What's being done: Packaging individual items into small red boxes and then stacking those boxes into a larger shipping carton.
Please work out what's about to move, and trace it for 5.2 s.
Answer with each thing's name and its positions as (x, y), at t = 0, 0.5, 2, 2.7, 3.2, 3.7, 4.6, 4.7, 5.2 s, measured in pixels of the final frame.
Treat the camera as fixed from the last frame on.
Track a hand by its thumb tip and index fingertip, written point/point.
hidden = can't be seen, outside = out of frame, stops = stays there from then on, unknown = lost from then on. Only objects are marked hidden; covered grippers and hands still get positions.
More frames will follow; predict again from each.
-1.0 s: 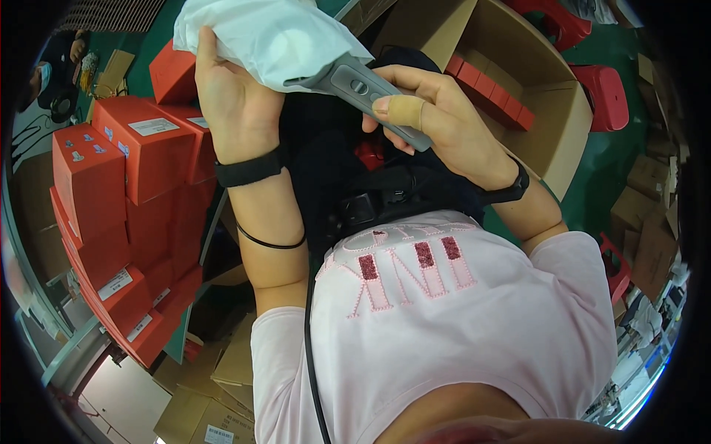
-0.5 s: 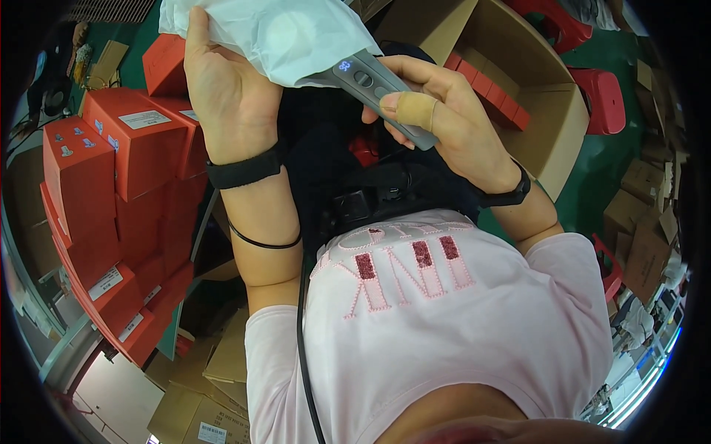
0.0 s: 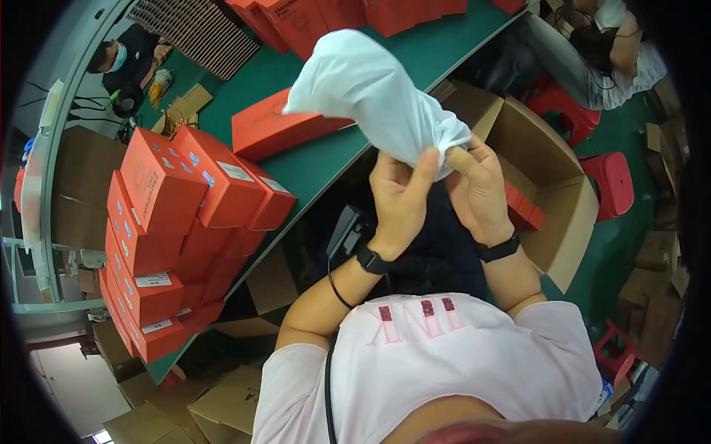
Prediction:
white plastic sleeve bag: (375, 98) (391, 107) (340, 88) (307, 38) hidden hidden hidden hidden hidden
red handheld fan box: (283, 124) (283, 124) (287, 113) (308, 52) (309, 73) (302, 89) (362, 7) (344, 9) (344, 9)
clear plastic tray: hidden (371, 62) (376, 103) hidden hidden hidden hidden hidden hidden
left hand: (429, 149)/(399, 117) (362, 101)/(384, 86) (336, 122)/(303, 75) (345, 70)/(273, 38) (325, 64)/(283, 59) (349, 88)/(266, 84) (382, 164)/(360, 138) (385, 170)/(368, 148) (306, 264)/(296, 251)
right hand: (444, 153)/(436, 122) (436, 175)/(502, 100) (332, 94)/(326, 66) (334, 85)/(330, 19) (298, 56)/(291, 28) (292, 87)/(269, 73) outside outside (183, 210)/(139, 167)

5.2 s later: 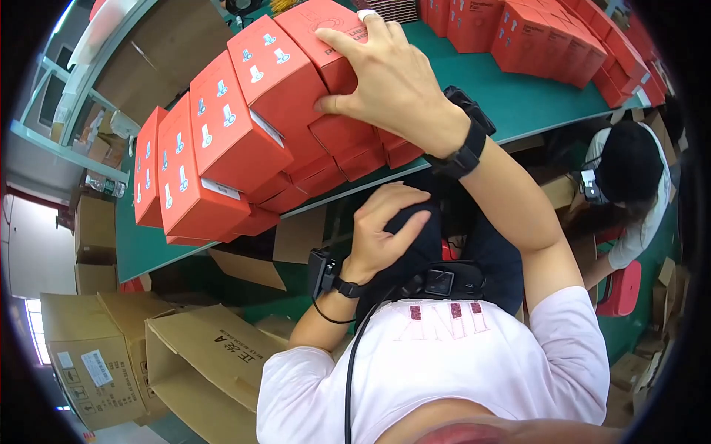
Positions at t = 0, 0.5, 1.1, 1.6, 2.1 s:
red handheld fan box: (331, 44) (550, 107) (524, 145) (521, 147) (537, 143)
left hand: (421, 214)/(423, 197) (510, 195)/(528, 88) (534, 177)/(551, 122) (537, 176)/(560, 129) (530, 164)/(568, 129)
right hand: (332, 97)/(329, 26) (554, 149)/(619, 65) (549, 158)/(554, 123) (548, 165)/(555, 128) (564, 161)/(556, 144)

